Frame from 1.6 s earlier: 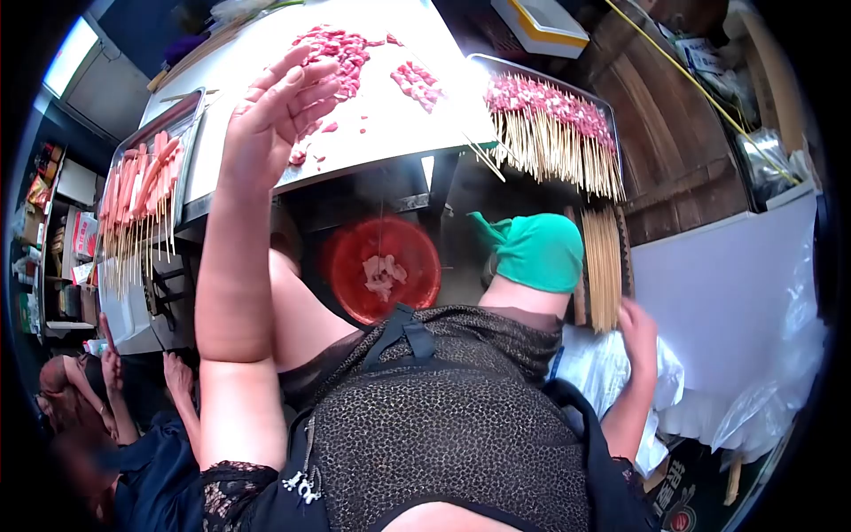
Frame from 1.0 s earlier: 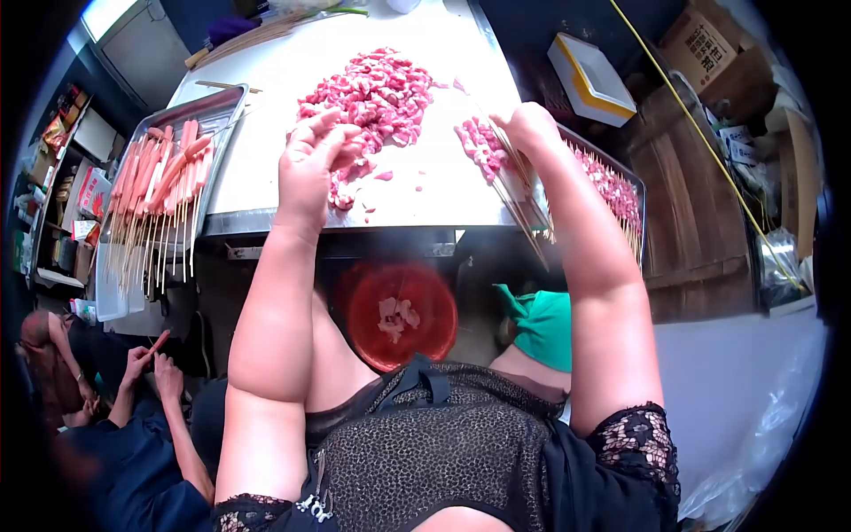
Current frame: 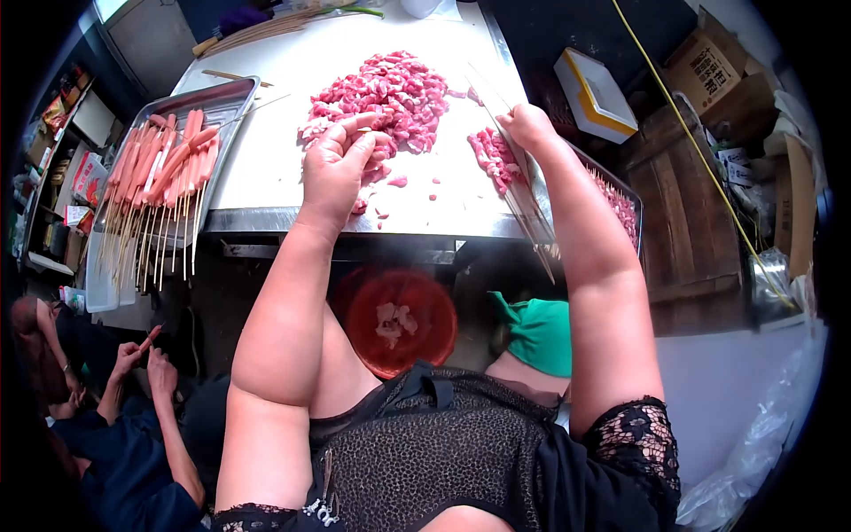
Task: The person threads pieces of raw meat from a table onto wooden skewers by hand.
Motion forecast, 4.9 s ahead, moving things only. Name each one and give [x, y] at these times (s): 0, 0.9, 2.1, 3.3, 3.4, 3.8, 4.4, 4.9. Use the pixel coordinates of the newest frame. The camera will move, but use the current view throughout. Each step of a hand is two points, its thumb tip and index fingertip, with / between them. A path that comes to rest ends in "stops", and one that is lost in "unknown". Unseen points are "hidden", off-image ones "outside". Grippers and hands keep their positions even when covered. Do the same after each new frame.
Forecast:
bunch of bare wooden skewers: [516, 154] [556, 130] [494, 211] [487, 218] [485, 218] [488, 219] [495, 217] [510, 218]
wooden skewer: hidden hidden [451, 190] [439, 194] [439, 194] [445, 195] [450, 198] [467, 207]
piece of raw pink meat: hidden hidden [407, 129] [405, 132] [406, 132] [417, 137] [418, 143] [435, 162]
left hand: [372, 134]/[376, 118] [358, 131]/[356, 118] [400, 147]/[407, 126] [399, 131]/[410, 129] [399, 132]/[410, 131] [410, 139]/[423, 137] [414, 146]/[428, 143] [443, 163]/[454, 162]
right hand: [508, 116]/[512, 119] [540, 171]/[515, 170] [481, 247]/[471, 232] [477, 249]/[466, 234] [477, 249]/[466, 235] [480, 248]/[471, 232] [482, 244]/[474, 230] [485, 238]/[472, 224]

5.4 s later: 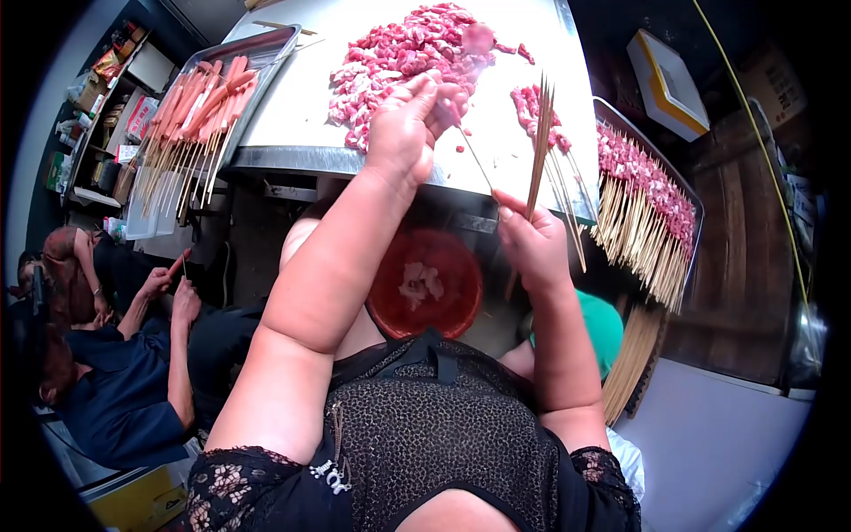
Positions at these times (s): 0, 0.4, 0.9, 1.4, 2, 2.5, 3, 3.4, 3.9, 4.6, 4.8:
bunch of bare wooden skewers: [536, 181] [540, 184] [536, 183] [531, 182] [540, 182] [550, 181] [535, 183] [514, 184] [518, 182] [524, 181] [526, 182]
wooden skewer: [477, 161] [485, 159] [481, 159] [477, 159] [499, 165] [505, 159] [490, 163] [458, 159] [466, 163] [478, 161] [480, 161]
piece of raw pink meat: [447, 96] [456, 107] [454, 102] [460, 93] [495, 144] [499, 140] [482, 148] [457, 157] [464, 158] [473, 153] [472, 153]
piece of raw pink meat: hidden hidden hidden hidden hidden hidden [404, 72] [408, 72] [418, 76] [436, 89] [440, 89]
left hand: [431, 85]/[438, 75] [431, 82]/[452, 81] [438, 90]/[459, 93] [445, 90]/[468, 91] [484, 133]/[500, 131] [427, 65]/[417, 64] [409, 74]/[410, 73] [403, 66]/[412, 64] [405, 65]/[411, 62] [417, 74]/[439, 75] [420, 77]/[443, 78]

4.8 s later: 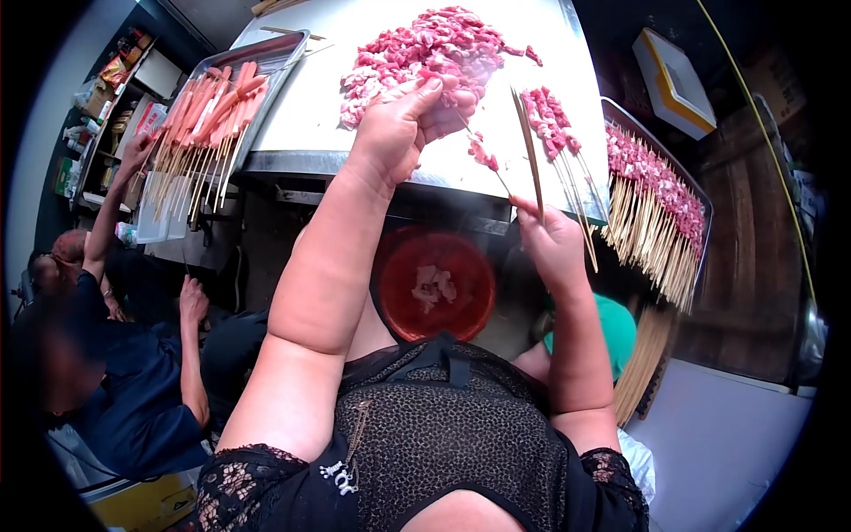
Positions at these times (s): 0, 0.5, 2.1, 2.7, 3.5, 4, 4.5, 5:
bunch of bare wooden skewers: [537, 184] [550, 181] [563, 181] [563, 183] [539, 185] stops
wooden skewer: [492, 164] [499, 161] [513, 156] [512, 158] [487, 162] stops
piece of raw pink meat: [484, 156] [490, 147] [509, 144] [508, 144] [483, 154] stops
piece of raw pink meat: [451, 93] [477, 119] [495, 109] [495, 110] [465, 124] [461, 126] [467, 131] [471, 135]
piece of raw pink meat: hidden hidden hidden hidden [437, 76] [432, 76] [445, 89] [467, 112]
left hand: [431, 81]/[453, 82] [463, 100]/[481, 107] [442, 96]/[451, 83] [431, 69]/[433, 52] [425, 69]/[443, 71] [417, 65]/[431, 68] [434, 80]/[448, 85] [450, 95]/[469, 101]

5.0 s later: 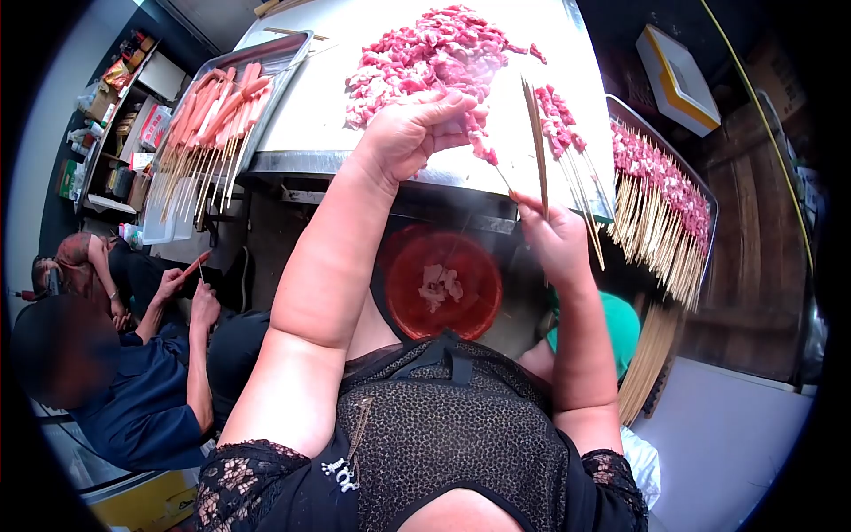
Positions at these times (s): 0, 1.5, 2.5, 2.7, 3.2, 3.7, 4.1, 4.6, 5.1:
bunch of bare wooden skewers: [543, 178] [600, 169] [538, 186] [540, 185] [540, 186] [538, 185] [537, 186] [535, 186] [549, 182]
wooden skewer: [495, 161] [591, 166] [588, 173] stops
wooden skewer: hidden hidden [489, 157] [491, 157] [491, 156] [490, 156] [489, 158] [490, 157] [506, 149]
piece of raw pink meat: hidden [405, 59] [434, 78] [431, 75] [437, 76] [449, 82] [459, 93] [457, 98] [505, 151]
left hand: [454, 93]/[474, 100] [401, 63]/[404, 56] [438, 78]/[446, 77] [435, 81]/[443, 78] [444, 87]/[448, 78] [457, 95]/[465, 87] [450, 86]/[455, 82] [445, 95]/[467, 94] [501, 137]/[517, 140]
right hand: [523, 210]/[514, 195] [618, 191]/[625, 169] [519, 211]/[515, 198] [522, 211]/[517, 197] [523, 209]/[520, 195] [518, 207]/[515, 192] [518, 209]/[515, 195] [519, 207]/[517, 196] [522, 198]/[517, 183]

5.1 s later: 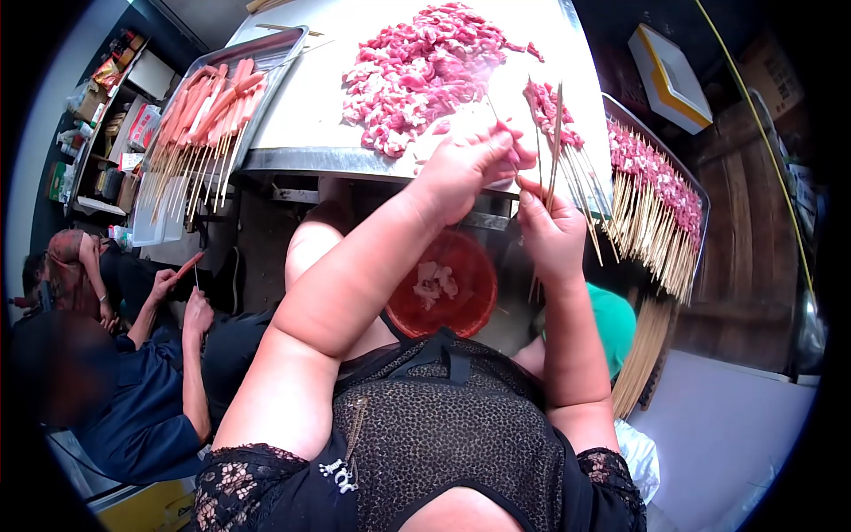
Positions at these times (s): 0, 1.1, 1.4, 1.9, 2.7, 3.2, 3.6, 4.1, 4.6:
bunch of bare wooden skewers: [551, 180] [531, 180] [531, 180] [529, 180] [536, 180] [531, 181] [534, 183] [529, 181] [542, 180]
wooden skewer: [508, 146] [484, 156] [482, 156] [484, 154] [491, 152] [485, 154] [487, 155] [482, 156] [495, 150]
piece of raw pink meat: [508, 149] [487, 163] [487, 164] [489, 162] [496, 160] [490, 163] [492, 165] [488, 165] [496, 153]
pale piece of fatty meat: hidden [433, 77] [431, 75] [441, 86] [446, 82] [436, 80] [441, 88] [443, 89] [451, 79]
left hand: [504, 134]/[519, 138] [432, 81]/[445, 76] [423, 74]/[444, 78] [438, 88]/[458, 90] [440, 81]/[454, 89] [423, 81]/[446, 81] [428, 88]/[454, 88] [426, 88]/[453, 92] [432, 88]/[462, 94]

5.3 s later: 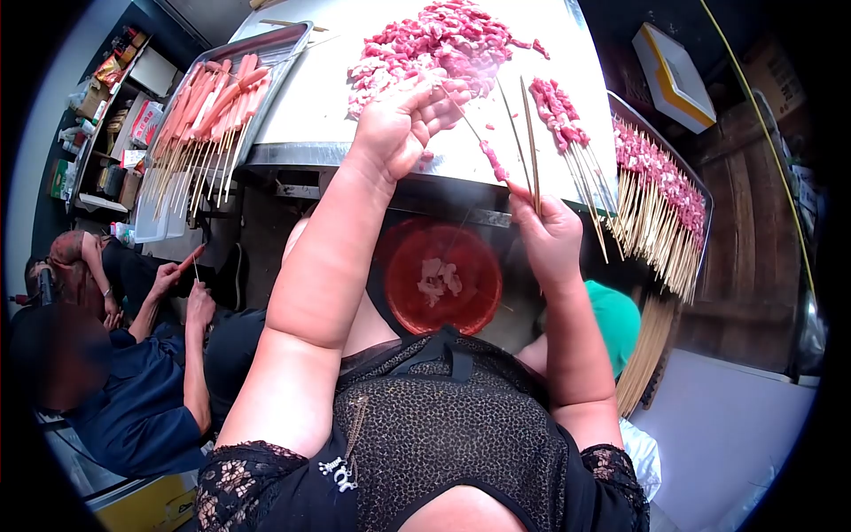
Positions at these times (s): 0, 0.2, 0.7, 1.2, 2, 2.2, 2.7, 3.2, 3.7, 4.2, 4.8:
wooden skewer: [488, 150] [485, 150] [483, 151] [489, 152] [479, 154] [498, 145] [488, 151] [494, 143] [506, 141] [480, 152] [498, 155]
piece of raw pink meat: [493, 161] [490, 159] [489, 161] [494, 160] [481, 158] [498, 145] [481, 138] [492, 140] [501, 130] [479, 149] [494, 147]
pale piece of fatty meat: [435, 80] [441, 81] [434, 74] [448, 87] [457, 88] [485, 110] hidden hidden hidden hidden hidden
piece of raw pink meat: hidden hidden hidden hidden hidden hidden hidden hidden [414, 50] [418, 55] [463, 70]
left hand: [424, 84]/[441, 78] [423, 82]/[455, 82] [419, 80]/[445, 77] [434, 90]/[460, 88] [443, 92]/[472, 93] [477, 116]/[500, 115] [436, 92]/[483, 97] [484, 76]/[493, 88] [416, 48]/[424, 53] [410, 58]/[431, 58] [450, 74]/[472, 75]
right hand: [515, 202]/[513, 185] [514, 201]/[511, 184] [509, 201]/[507, 184] [518, 198]/[516, 183] [499, 197]/[491, 183] [509, 180]/[503, 164] [517, 205]/[513, 189] [506, 198]/[500, 180] [523, 190]/[517, 173] [514, 206]/[506, 192] [525, 203]/[519, 187]

